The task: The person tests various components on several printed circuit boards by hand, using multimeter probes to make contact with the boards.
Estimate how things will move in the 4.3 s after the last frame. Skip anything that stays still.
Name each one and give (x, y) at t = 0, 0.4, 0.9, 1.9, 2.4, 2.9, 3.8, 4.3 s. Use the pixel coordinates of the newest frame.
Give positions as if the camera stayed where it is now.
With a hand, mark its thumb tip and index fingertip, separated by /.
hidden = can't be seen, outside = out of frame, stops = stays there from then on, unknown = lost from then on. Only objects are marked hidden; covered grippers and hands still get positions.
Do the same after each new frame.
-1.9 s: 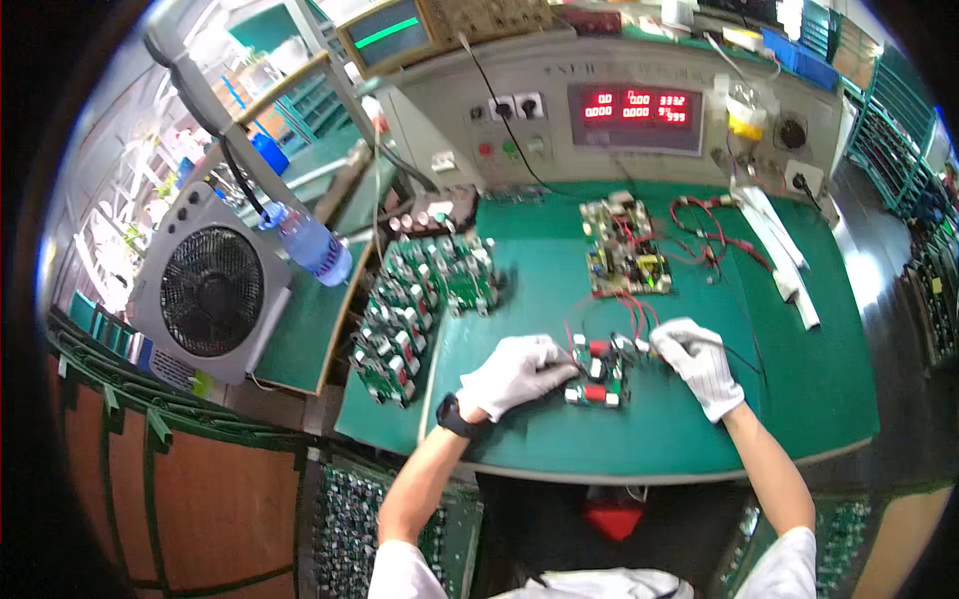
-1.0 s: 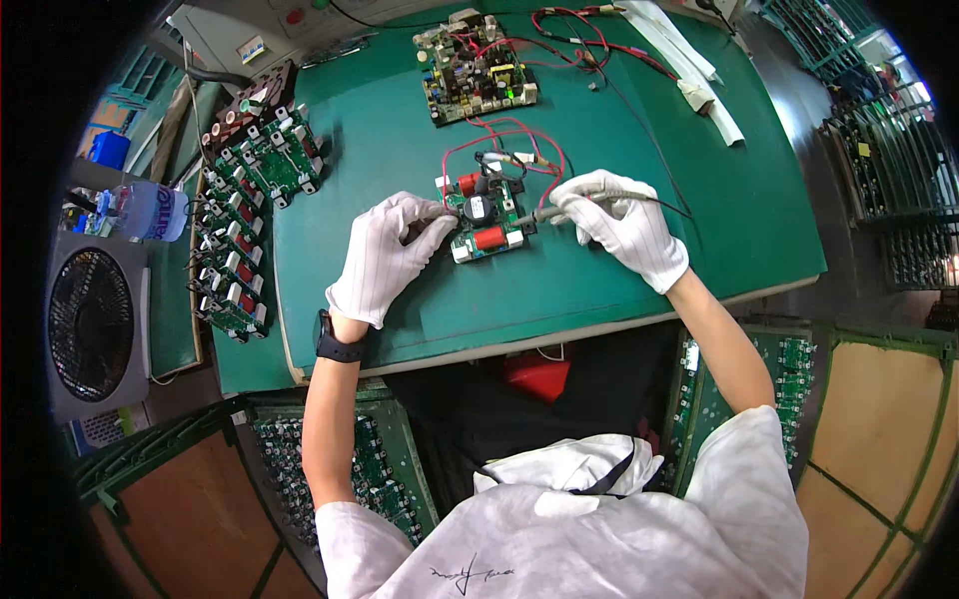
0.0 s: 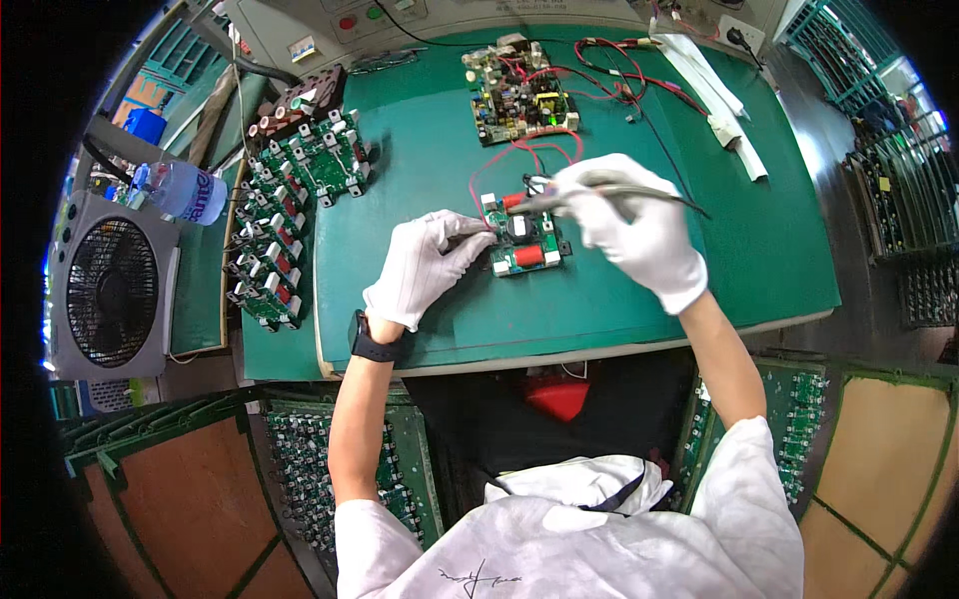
grey test probe with black cable: (557, 196) (549, 208) (549, 201) (541, 201) (541, 216) (562, 183) (721, 187) (721, 187)
red test lead wire: (487, 162) (469, 163) (473, 173) (486, 173) (481, 183) (451, 188) (670, 186) (670, 186)
red power cable with white connector: (566, 153) (566, 153) (566, 153) (566, 153) (566, 153) (566, 153) (566, 153) (541, 179)
left hand: (488, 242)/(482, 232) (486, 242)/(477, 231) (489, 243)/(467, 249) (485, 239)/(477, 231) (489, 244)/(487, 235) (474, 220)/(471, 217) (557, 245)/(555, 225) (538, 191)/(536, 161)
right hand: (569, 196)/(562, 185) (525, 223)/(523, 203) (534, 219)/(521, 206) (519, 247)/(505, 229) (517, 244)/(522, 231) (558, 172)/(545, 175) (741, 185)/(759, 209) (563, 182)/(560, 164)

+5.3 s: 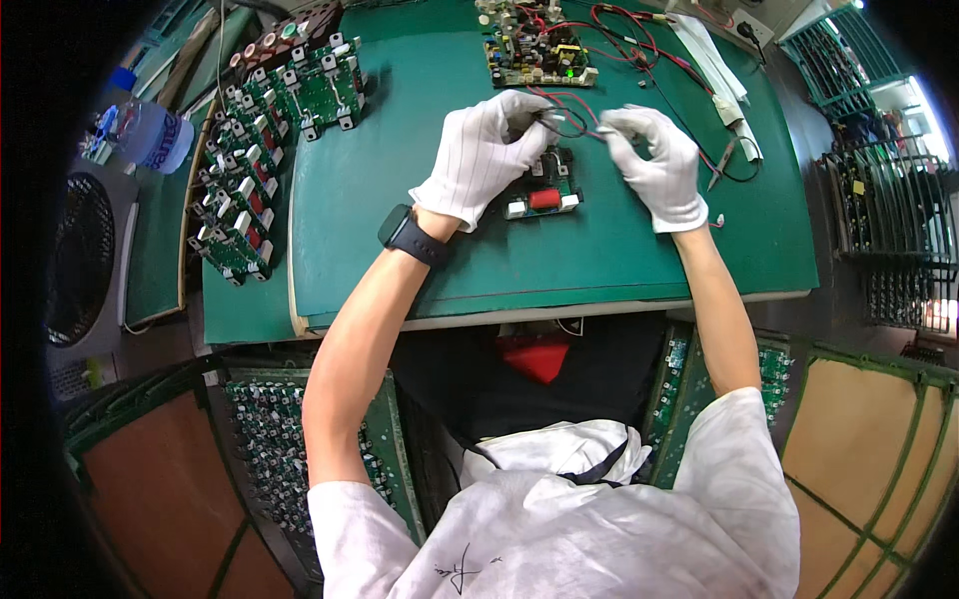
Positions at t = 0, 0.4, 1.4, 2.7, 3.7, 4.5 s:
green circuit board with red capacitors: (541, 183) (535, 171) (367, 165) (313, 118) (329, 111) (320, 115)
red power cable with white connector: (587, 123) (614, 155) (606, 157) stops
left hand: (547, 127)/(550, 107) (534, 196)/(506, 88) (301, 167)/(392, 137) (362, 134)/(276, 113) (367, 126)/(274, 110) (440, 210)/(418, 156)
right hand: (602, 138)/(604, 123) (596, 171)/(600, 96) (381, 132)/(391, 90) (303, 97)/(315, 57) (369, 55)/(368, 63) (572, 313)/(527, 257)

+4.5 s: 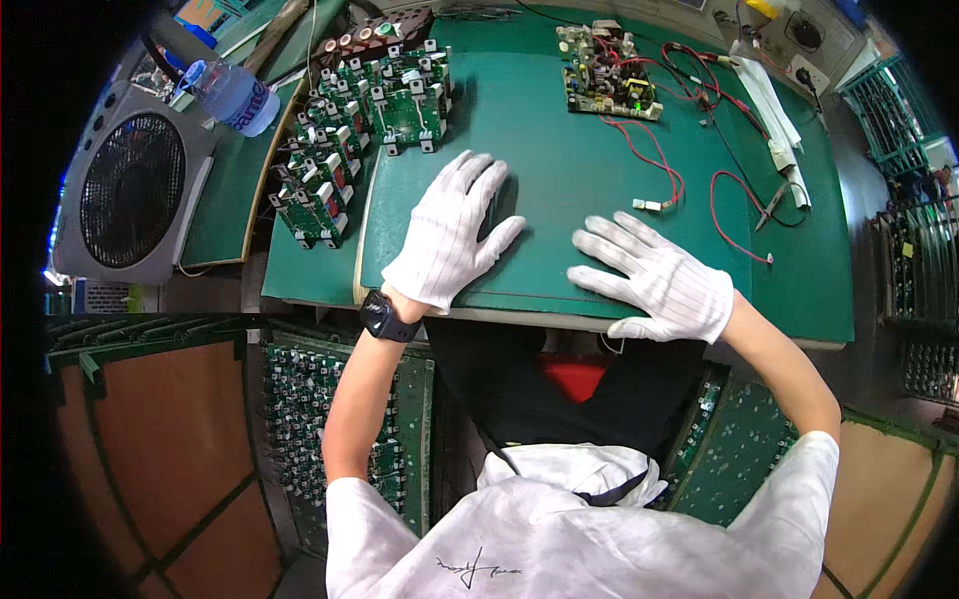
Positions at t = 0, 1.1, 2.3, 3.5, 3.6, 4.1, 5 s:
green circuit board with red capacitors: hidden hidden hidden (790, 497) (822, 432) (590, 200) (575, 192)
red power cable with white connector: (668, 183) (668, 183) (668, 183) (668, 183) (668, 183) (668, 183) (643, 152)
left hand: (509, 215)/(496, 163) (424, 139)/(380, 109) (574, 236)/(561, 209) (484, 167)/(414, 139) (616, 259)/(627, 245) (550, 151)/(579, 154) (526, 194)/(565, 161)
right hand: (614, 328)/(582, 270) (621, 423)/(620, 375) (689, 581)/(693, 585) (786, 513)/(798, 509) (814, 456)/(831, 448) (648, 272)/(657, 243) (656, 171)/(646, 161)

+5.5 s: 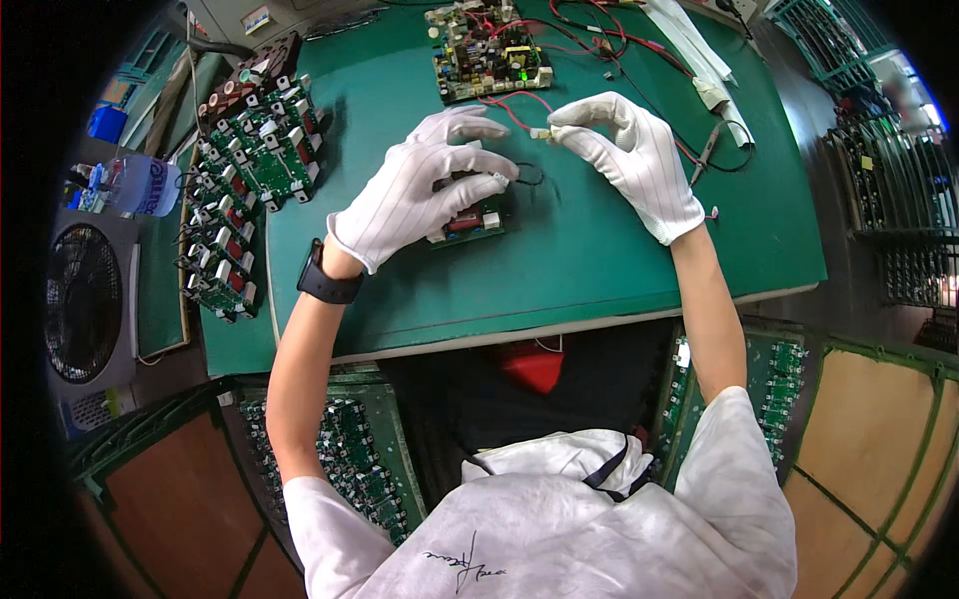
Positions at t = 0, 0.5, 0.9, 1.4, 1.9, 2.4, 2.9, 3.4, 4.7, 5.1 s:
grey test probe with black cable: (706, 153) (706, 153) (706, 153) (706, 153) (706, 153) (715, 137) (624, 130) (544, 153) stops
red test lead wire: (686, 150) (686, 150) (686, 150) (686, 150) (686, 150) (655, 152) (406, 75) (408, 117) (410, 130) (408, 126)
red power cable with white connector: (536, 123) (517, 162) (504, 166) (489, 128) (487, 119) stops
left hand: (496, 186)/(502, 170) (502, 190)/(493, 181) (500, 190)/(493, 176) (492, 196)/(489, 172) (609, 269)/(631, 254) (713, 236)/(716, 243) (379, 205)/(374, 178) (420, 175)/(418, 167) (431, 204)/(415, 201) (432, 203)/(410, 202)
right hand: (562, 138)/(559, 122) (544, 167)/(531, 150) (532, 163)/(513, 157) (521, 164)/(497, 146) (729, 148)/(735, 172) (727, 109)/(715, 120) (661, 101)/(632, 108) (555, 137)/(550, 133) (535, 158)/(529, 152) (530, 153)/(526, 147)

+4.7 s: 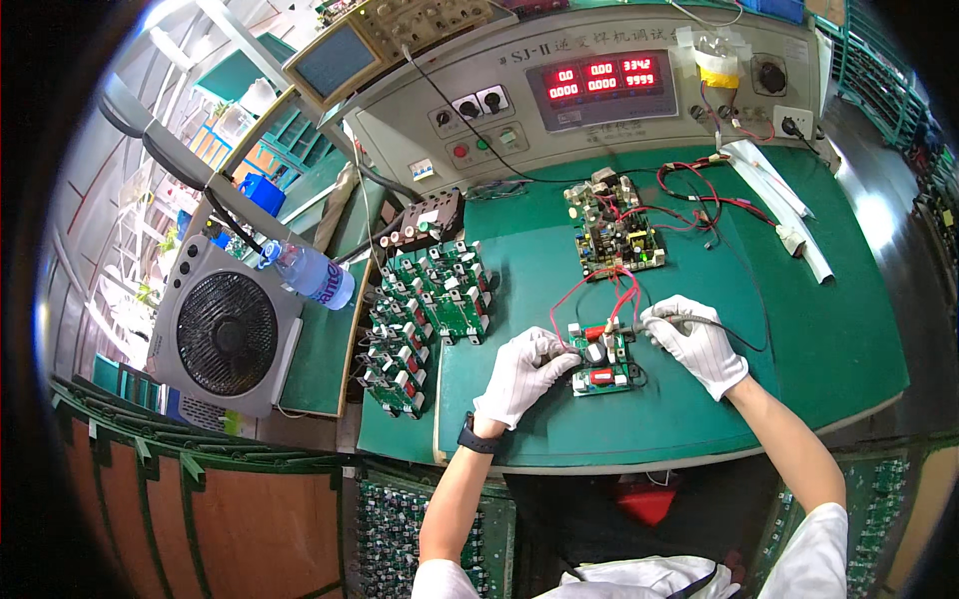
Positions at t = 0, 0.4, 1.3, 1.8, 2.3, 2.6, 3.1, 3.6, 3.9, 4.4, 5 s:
green circuit board with red capacitors: (599, 359) (600, 358) (594, 357) (598, 354) (598, 356) (598, 357) (601, 361) (597, 368) (599, 371) (597, 370) (588, 375)
grey test probe with black cable: (656, 322) (654, 322) (653, 340) (662, 323) (578, 289) (582, 288) (586, 305) (582, 312) (587, 323) (575, 319) (560, 313)
red test lead wire: (560, 304) (559, 301) (558, 304) (563, 308) (548, 307) (547, 303) (550, 300) (546, 313) (553, 314) (544, 325) (527, 319)
right hand: (653, 326)/(649, 321) (649, 323)/(646, 318) (642, 339)/(641, 331) (662, 303)/(659, 317) (565, 310)/(575, 303) (573, 316)/(584, 306) (579, 321)/(588, 314) (568, 348)/(577, 336) (568, 348)/(577, 335) (566, 343)/(572, 330) (559, 343)/(573, 333)

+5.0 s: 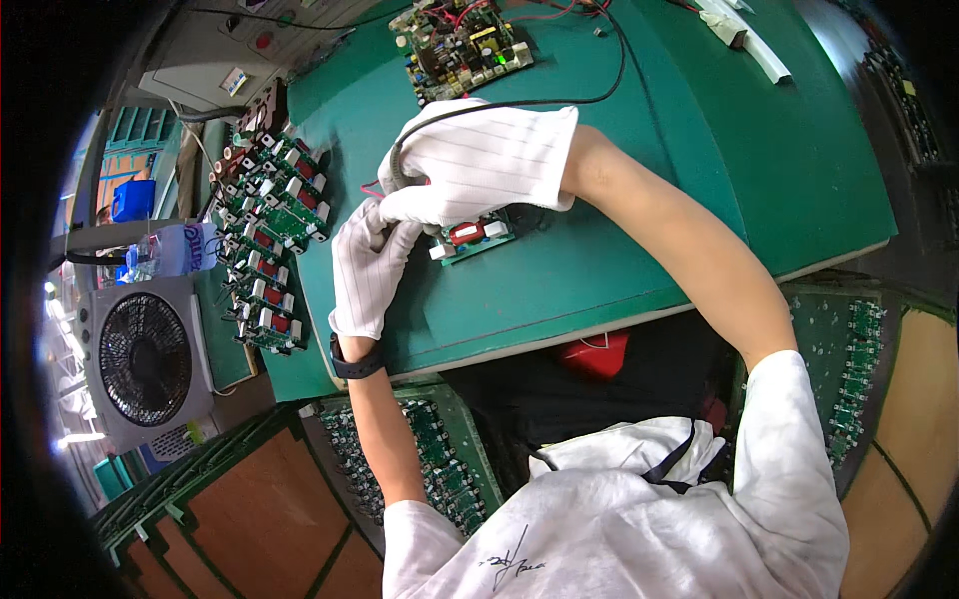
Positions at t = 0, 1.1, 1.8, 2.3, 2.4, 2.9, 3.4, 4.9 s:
green circuit board with red capacitors: (468, 232) (481, 233) (474, 235) (463, 249) (462, 250) (480, 246) (479, 241) (532, 177)
grey test probe with black cable: (396, 168) (409, 174) (397, 167) (394, 169) (399, 167) (404, 176) (403, 173) (650, 104)
red test lead wire: (370, 189) (399, 174) (381, 190) (387, 184) (388, 182) (394, 176) (397, 175) hidden
red power cable with white connector: (470, 116) (470, 116) (470, 116) (470, 116) (470, 116) (470, 116) (470, 116) (547, 107)
left hand: (422, 222)/(411, 211) (437, 219)/(423, 219) (431, 220)/(417, 220) (414, 229)/(402, 215) (413, 230)/(399, 215) (432, 222)/(399, 240) (430, 219)/(401, 238) (519, 180)/(504, 165)
right hand: (400, 208)/(423, 187) (413, 210)/(428, 191) (402, 225)/(410, 202) (416, 216)/(416, 204) (410, 219)/(418, 202) (415, 222)/(431, 204) (403, 210)/(421, 196) (513, 179)/(520, 160)

